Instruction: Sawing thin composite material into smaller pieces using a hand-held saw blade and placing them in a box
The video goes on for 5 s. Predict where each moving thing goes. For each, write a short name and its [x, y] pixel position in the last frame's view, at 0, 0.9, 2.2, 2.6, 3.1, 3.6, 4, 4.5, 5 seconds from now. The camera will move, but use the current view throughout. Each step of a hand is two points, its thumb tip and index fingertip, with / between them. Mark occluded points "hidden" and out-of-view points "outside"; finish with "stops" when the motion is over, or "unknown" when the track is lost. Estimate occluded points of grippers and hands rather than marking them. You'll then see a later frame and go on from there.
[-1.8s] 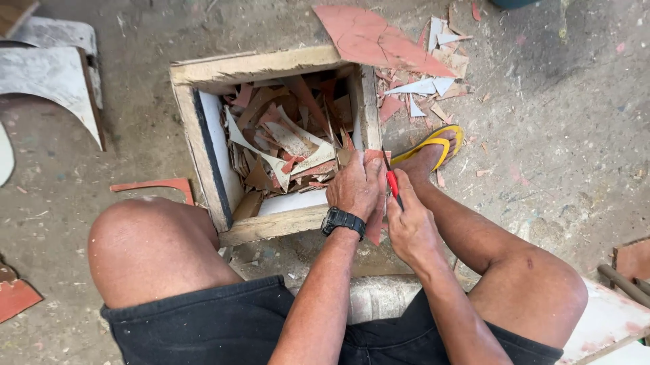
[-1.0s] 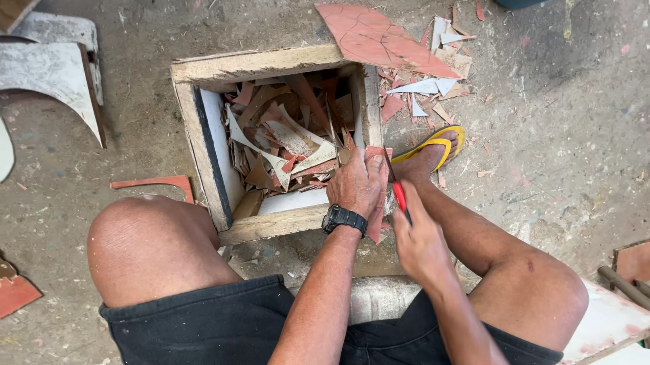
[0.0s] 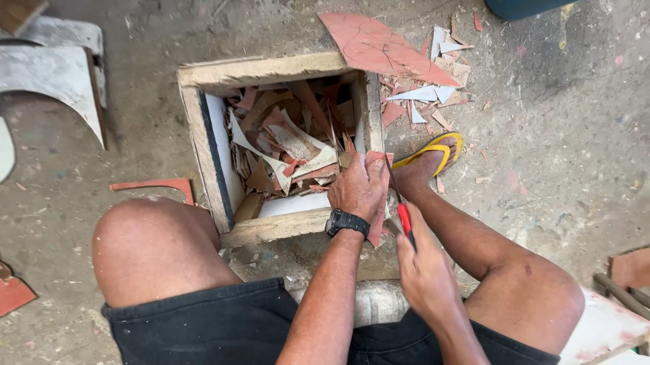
hand saw with red and black handle: [403, 213] [412, 229] [409, 228] [393, 183] [397, 193] [392, 180] [414, 232] [396, 192] [398, 192]
right hand: [400, 234]/[405, 199] [414, 258]/[417, 223] [410, 252]/[410, 218] [395, 200]/[400, 171] [397, 213]/[400, 183] [390, 200]/[396, 171] [415, 260]/[420, 224] [396, 214]/[401, 182] [399, 216]/[401, 185]

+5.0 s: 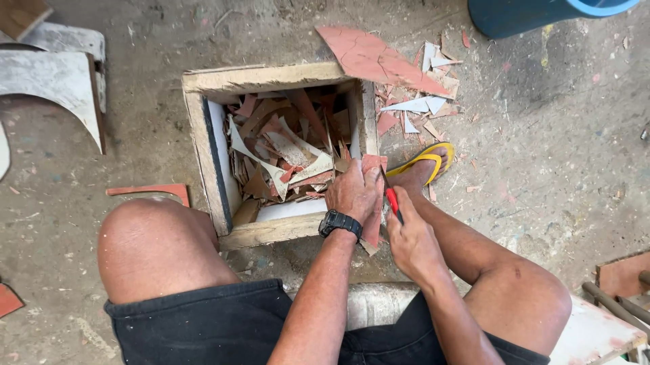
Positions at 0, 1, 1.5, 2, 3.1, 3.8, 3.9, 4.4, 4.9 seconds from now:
hand saw with red and black handle: [391, 196] [385, 178] [402, 222] [395, 205] [394, 217] [385, 202] [383, 199] [418, 208] [424, 240]
small pink composite board piece: [374, 202] [374, 196] [373, 196] [371, 196] [367, 194] [369, 191] [367, 193] [359, 220] [375, 287]
left hand: [373, 169]/[362, 175] [372, 164]/[362, 170] [371, 165]/[359, 170] [370, 165]/[359, 171] [372, 177]/[359, 173] [376, 177]/[361, 172] [374, 178]/[359, 171] [380, 177]/[384, 178] [416, 253]/[423, 231]
right hand: [392, 218]/[394, 189] [385, 197]/[388, 171] [401, 243]/[406, 211] [396, 225]/[399, 196] [395, 235]/[399, 204] [383, 221]/[389, 194] [380, 215]/[386, 188] [408, 234]/[413, 206] [421, 263]/[412, 245]

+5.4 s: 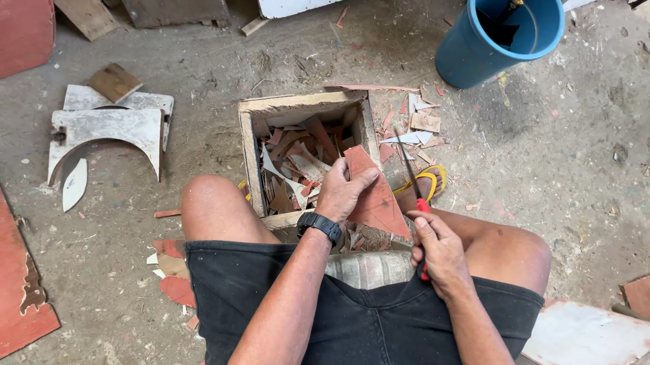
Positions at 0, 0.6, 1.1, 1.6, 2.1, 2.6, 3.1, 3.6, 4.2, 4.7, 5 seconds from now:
hand saw with red and black handle: [420, 204] [415, 198] [423, 196] [409, 189] [401, 200] [401, 204] [403, 204] [399, 191] [402, 199] [389, 182] [404, 205]
small pink composite board piece: [376, 200] [376, 196] [368, 179] [371, 174] [372, 176] [372, 173] [371, 171] stops
left hand: [382, 171]/[368, 163] [395, 198]/[376, 180] [379, 180]/[371, 174] [379, 176]/[362, 167] [376, 177]/[360, 162] [375, 174]/[363, 167] [375, 171]/[365, 164] [378, 168]/[363, 164] stops
right hand: [419, 219]/[410, 213] [405, 217]/[399, 215] [418, 214]/[425, 195] [408, 207]/[416, 189] [402, 219]/[407, 198] [401, 220]/[407, 201] [405, 220]/[408, 202] [400, 207]/[401, 188] [403, 212]/[402, 192] [389, 193]/[393, 178] [407, 223]/[409, 202]

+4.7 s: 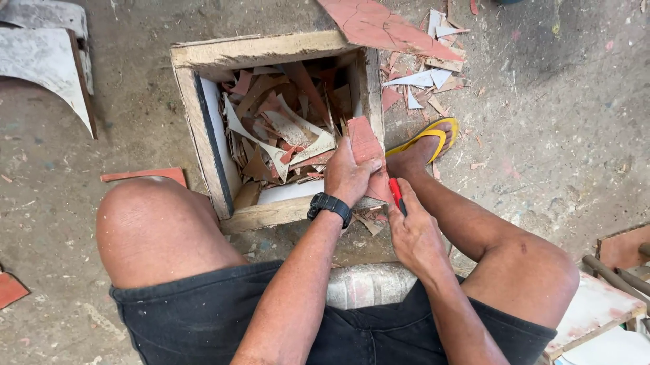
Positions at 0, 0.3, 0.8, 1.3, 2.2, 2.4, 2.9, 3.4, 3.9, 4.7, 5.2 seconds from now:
hand saw with red and black handle: [394, 188] [410, 227] [407, 220] [398, 197] [395, 189] [408, 225] [396, 194] [399, 200] [418, 241] [396, 191] [419, 242]
small pink composite board piece: [369, 158] [370, 157] [369, 158] [370, 158] [370, 156] [370, 156] [368, 154] [368, 152] [368, 153] [369, 151] [367, 145]
left hand: [376, 163]/[360, 153] [377, 161]/[358, 154] [379, 161]/[360, 147] [384, 168]/[357, 148] [383, 171]/[362, 153] [381, 175]/[363, 155] [382, 169]/[361, 155] [384, 165]/[360, 151] [382, 165]/[359, 146] [384, 165]/[362, 150] [380, 161]/[357, 145]
right hand: [393, 208]/[399, 179] [412, 255]/[416, 220] [409, 243]/[410, 207] [395, 215]/[399, 184] [394, 207]/[399, 179] [409, 252]/[413, 218] [394, 216]/[403, 184] [397, 221]/[396, 188] [417, 271]/[423, 228] [395, 210]/[400, 183] [421, 271]/[426, 235]

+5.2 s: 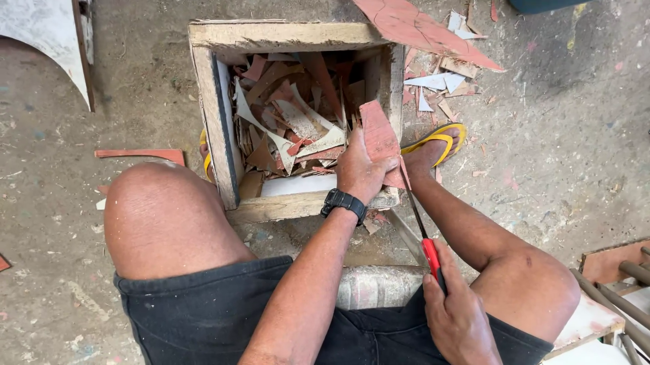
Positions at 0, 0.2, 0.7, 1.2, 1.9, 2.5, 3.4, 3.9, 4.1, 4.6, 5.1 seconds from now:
hand saw with red and black handle: [429, 247] [410, 198] [431, 252] [410, 196] [409, 179] [417, 209] [415, 204] [407, 190] [405, 190] [414, 202] [404, 185]
right hand: [429, 276]/[436, 240] [411, 218]/[415, 190] [432, 282]/[439, 243] [409, 217]/[413, 188] [407, 201]/[411, 173] [417, 231]/[412, 207] [414, 229]/[420, 194] [408, 212]/[411, 180] [406, 213]/[411, 184] [408, 226]/[413, 192] [404, 204]/[407, 175]

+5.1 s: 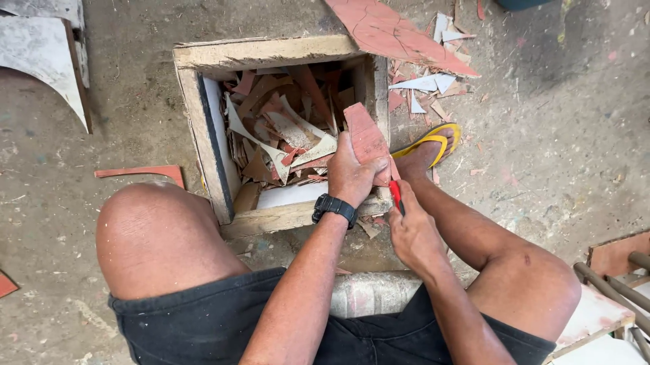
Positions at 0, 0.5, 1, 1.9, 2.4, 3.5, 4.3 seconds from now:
hand saw with red and black handle: [395, 190] [411, 231] [400, 204] [421, 206] [437, 230] [418, 246] [451, 211]
small pink composite board piece: [369, 145] [369, 144] [369, 149] [380, 163] [396, 206] [404, 250] [430, 205]
left hand: [383, 162]/[363, 144] [383, 160]/[364, 145] [387, 164]/[363, 148] [368, 151]/[372, 144] [396, 211]/[386, 182] [399, 232]/[407, 219] [401, 214]/[398, 200]
right hand: [396, 209]/[398, 180] [411, 257]/[416, 223] [394, 227]/[400, 192] [422, 217]/[424, 196] [429, 241]/[420, 240] [409, 253]/[408, 245] [441, 233]/[442, 233]

